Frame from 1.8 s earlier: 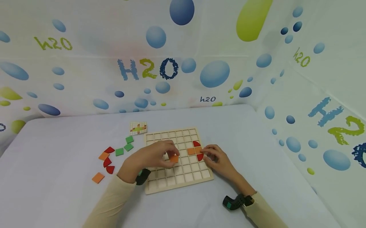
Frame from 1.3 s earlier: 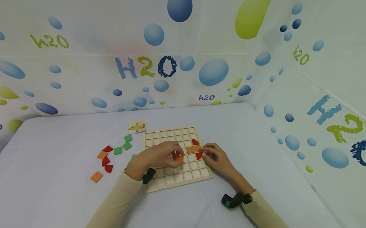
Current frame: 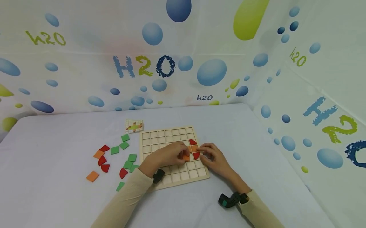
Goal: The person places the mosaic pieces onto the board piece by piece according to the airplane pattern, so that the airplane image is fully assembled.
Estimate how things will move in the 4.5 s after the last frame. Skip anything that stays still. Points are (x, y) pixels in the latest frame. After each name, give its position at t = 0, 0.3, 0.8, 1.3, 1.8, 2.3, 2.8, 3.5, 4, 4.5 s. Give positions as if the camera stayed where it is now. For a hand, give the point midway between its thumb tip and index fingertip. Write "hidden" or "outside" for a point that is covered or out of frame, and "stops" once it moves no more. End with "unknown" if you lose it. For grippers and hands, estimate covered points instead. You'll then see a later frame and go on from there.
left hand: (182, 159) (182, 159) (184, 158) (184, 158) (180, 160) (173, 159) (164, 160) (148, 162) (139, 161) (130, 158)

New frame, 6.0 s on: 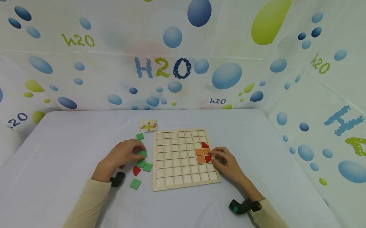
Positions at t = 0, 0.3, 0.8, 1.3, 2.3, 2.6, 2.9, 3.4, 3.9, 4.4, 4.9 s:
green square tile: (143, 154) (144, 154) (148, 154) (153, 155) (166, 153) (174, 154) (181, 156) (188, 158) (192, 159) stops
left hand: (141, 155) (143, 154) (146, 155) (152, 156) (164, 154) (172, 155) (179, 157) (186, 159) stops

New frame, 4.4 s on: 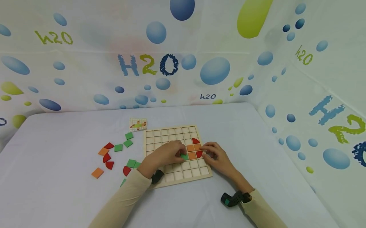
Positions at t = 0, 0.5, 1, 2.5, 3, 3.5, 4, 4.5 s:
left hand: (180, 159) (178, 158) (171, 157) (145, 157) (139, 162) (135, 168) (134, 168) (134, 163)

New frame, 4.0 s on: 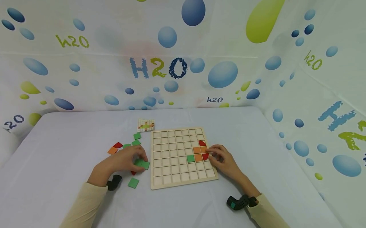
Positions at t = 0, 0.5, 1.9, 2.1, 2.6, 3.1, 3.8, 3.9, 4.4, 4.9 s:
green square tile: (145, 165) (146, 162) (171, 160) (174, 159) (179, 158) (185, 154) (188, 150) (188, 151) (189, 151) (191, 151)
left hand: (142, 167) (142, 162) (167, 161) (170, 161) (176, 159) (182, 154) (184, 151) stops

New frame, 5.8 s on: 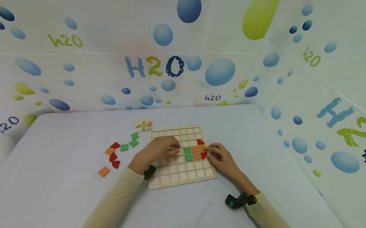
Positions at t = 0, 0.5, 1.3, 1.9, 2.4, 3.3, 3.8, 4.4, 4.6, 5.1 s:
green square tile: (136, 162) (136, 162) (136, 162) (136, 162) (136, 160) (140, 157) (148, 155) (160, 156) (164, 156) (171, 157)
left hand: (175, 151) (165, 149) (150, 153) (139, 162) (135, 161) (139, 158) (147, 157) (159, 157) (163, 157) (170, 158)

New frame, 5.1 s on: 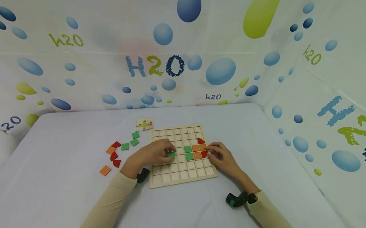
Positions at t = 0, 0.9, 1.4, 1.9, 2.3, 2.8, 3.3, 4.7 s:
green square tile: (171, 155) (180, 158) stops
left hand: (170, 157) (175, 159) (177, 159) (175, 158) (171, 156) (162, 152) (151, 151) (131, 145)

